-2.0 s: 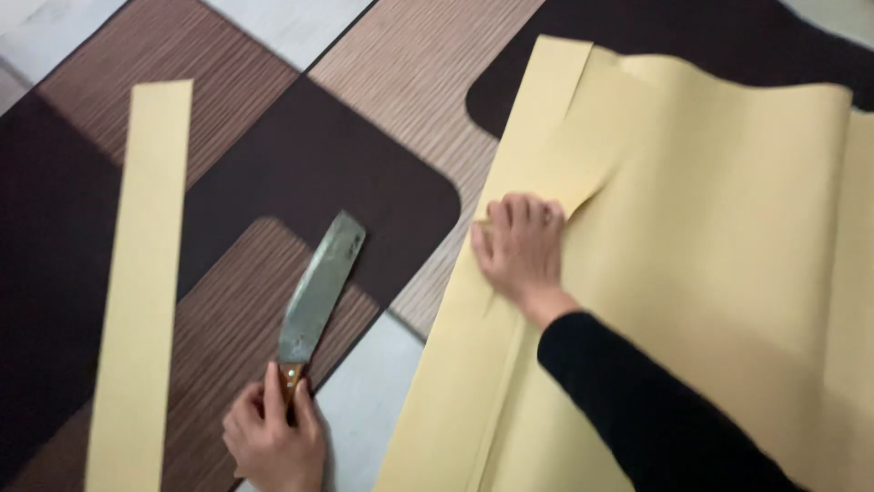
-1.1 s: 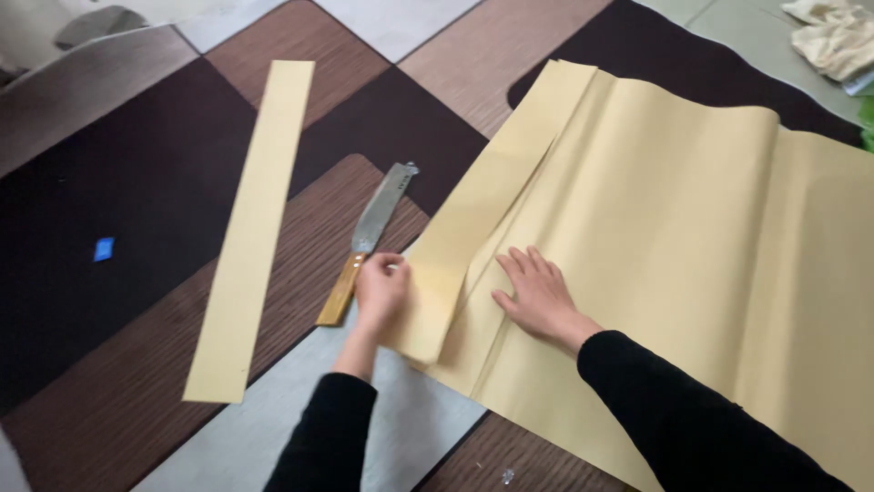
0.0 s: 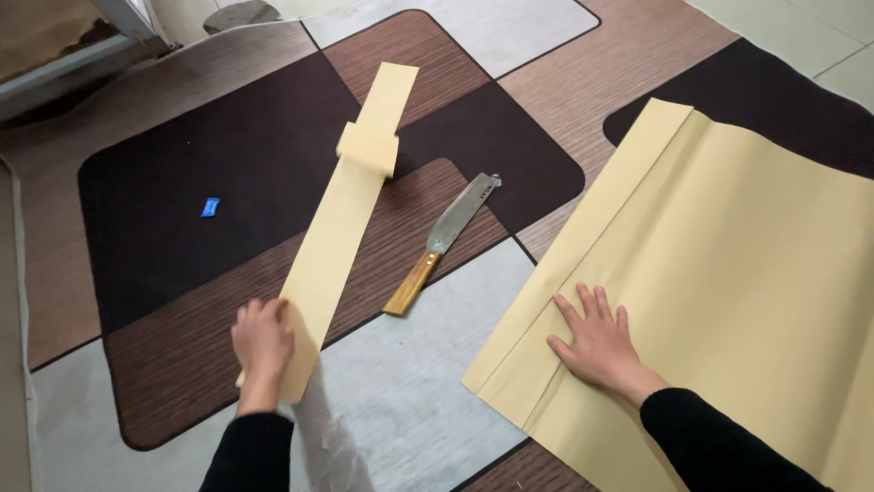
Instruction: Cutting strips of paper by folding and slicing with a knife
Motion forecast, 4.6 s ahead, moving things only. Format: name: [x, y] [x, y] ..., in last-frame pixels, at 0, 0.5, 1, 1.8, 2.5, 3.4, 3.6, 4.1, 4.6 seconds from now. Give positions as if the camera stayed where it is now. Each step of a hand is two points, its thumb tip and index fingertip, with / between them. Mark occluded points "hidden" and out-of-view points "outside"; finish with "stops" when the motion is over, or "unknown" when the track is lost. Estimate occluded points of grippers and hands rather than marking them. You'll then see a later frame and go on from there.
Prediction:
large yellow paper sheet: [703, 301] [703, 301] [703, 301] [780, 353] [764, 348] [762, 374] [768, 375] [816, 382] [780, 363]
yellow paper strip: [322, 257] [341, 224] [344, 213] stops
left hand: [286, 322]/[286, 305] [342, 281]/[339, 265] [526, 311]/[514, 310] [563, 363]/[562, 338] [550, 392]/[571, 355] [549, 421]/[570, 376] stops
right hand: [548, 336]/[557, 299] [549, 355]/[551, 308] [547, 358]/[553, 307] [584, 279]/[585, 284] [591, 301]/[605, 325] [602, 313]/[634, 337] stops

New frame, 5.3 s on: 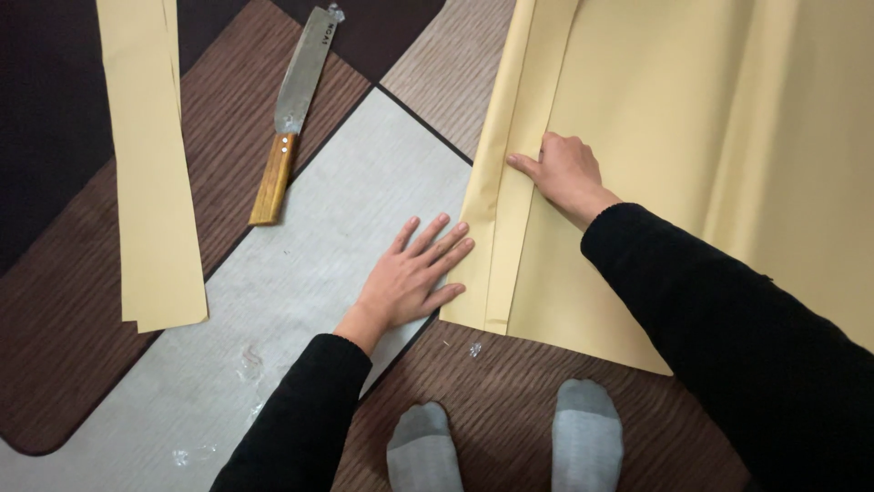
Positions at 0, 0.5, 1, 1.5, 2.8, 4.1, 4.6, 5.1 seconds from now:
large yellow paper sheet: [676, 164] [684, 149] [661, 138] stops
right hand: [507, 158]/[544, 166] [471, 250]/[458, 216] [490, 202]/[496, 159] [505, 281]/[517, 306] [491, 139]/[486, 105] outside outside [485, 171]/[495, 116]

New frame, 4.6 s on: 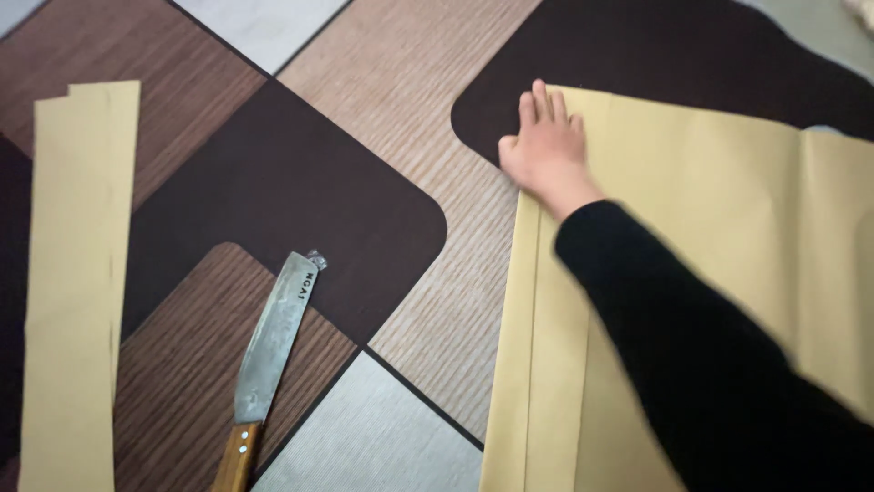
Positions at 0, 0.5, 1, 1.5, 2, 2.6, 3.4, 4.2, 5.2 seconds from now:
knife with wooden handle: [255, 396] [255, 396] [255, 396] [255, 396] [264, 400] outside outside outside outside
right hand: [511, 141]/[525, 101] [502, 442]/[512, 377] [470, 455]/[478, 375] [467, 462]/[478, 375] [469, 460]/[481, 375] [468, 460]/[480, 370] [475, 457]/[482, 383] [470, 454]/[484, 376] [470, 456]/[487, 375]

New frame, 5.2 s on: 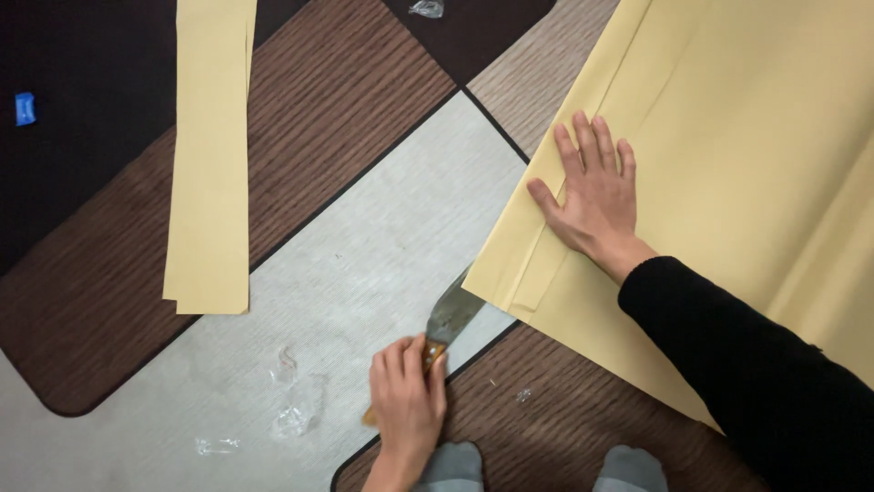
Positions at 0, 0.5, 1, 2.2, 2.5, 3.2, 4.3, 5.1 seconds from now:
knife with wooden handle: [448, 320] [457, 281] [475, 221] [487, 211] [509, 181] [516, 157] [598, 2] outside
left hand: [442, 356]/[424, 337] [451, 314]/[435, 294] [465, 255]/[450, 234] [470, 244]/[456, 222] [489, 216]/[482, 188] [495, 192]/[486, 166] [573, 48]/[566, 15] outside
right hand: [532, 183]/[560, 129] [529, 188]/[573, 124] [527, 193]/[578, 126] [614, 30]/outside [615, 31]/outside [617, 29]/outside [613, 29]/outside [604, 31]/outside

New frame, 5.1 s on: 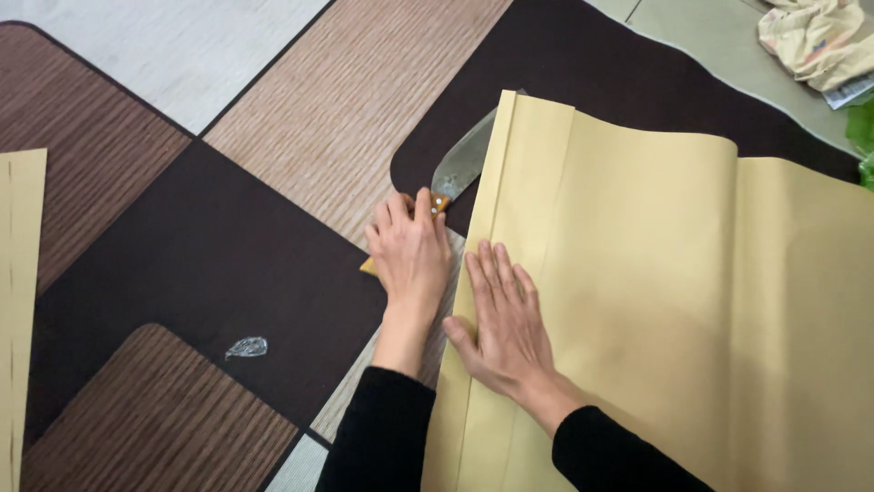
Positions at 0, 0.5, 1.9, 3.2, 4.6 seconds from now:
knife with wooden handle: [451, 179] [337, 294] outside stops
large yellow paper sheet: [662, 321] [662, 321] outside [601, 460] outside
yellow paper strip with folded edge: [494, 314] [494, 314] [160, 472] outside outside
left hand: [443, 219]/[426, 194] [322, 349]/[298, 326] outside outside outside
right hand: [446, 319]/[470, 254] [458, 314]/[471, 257] outside outside outside

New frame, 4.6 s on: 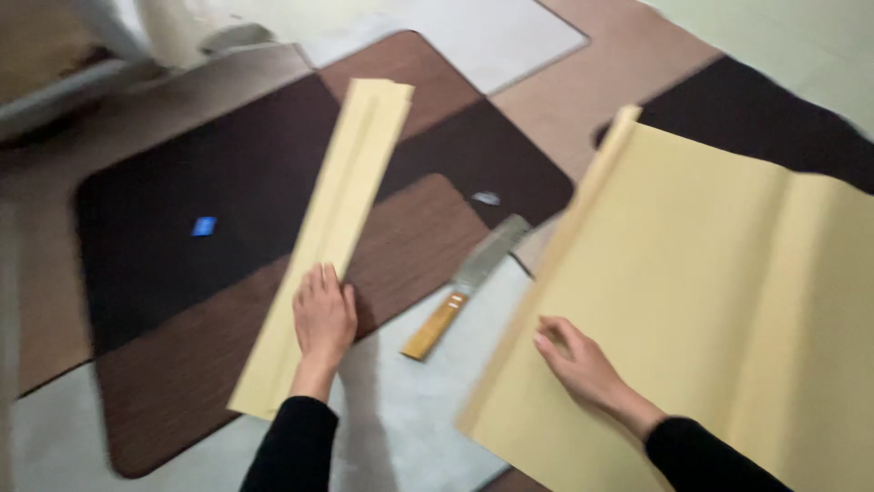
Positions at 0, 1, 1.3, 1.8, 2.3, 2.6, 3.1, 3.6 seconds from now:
large yellow paper sheet: [690, 321] [805, 386] [778, 380] [768, 403] [768, 403] [768, 401] [774, 396] [779, 376]
yellow paper strip with folded edge: [332, 246] [313, 246] stops
left hand: [358, 293]/[338, 271] [579, 433]/[581, 383] [532, 414]/[553, 375] [533, 445]/[553, 397] stops
right hand: [544, 342]/[543, 333] [580, 356]/[591, 365] [586, 359]/[599, 369] [592, 369]/[608, 384] [591, 372]/[611, 386] [594, 375]/[614, 387] [595, 375]/[618, 381] [562, 391]/[547, 359]

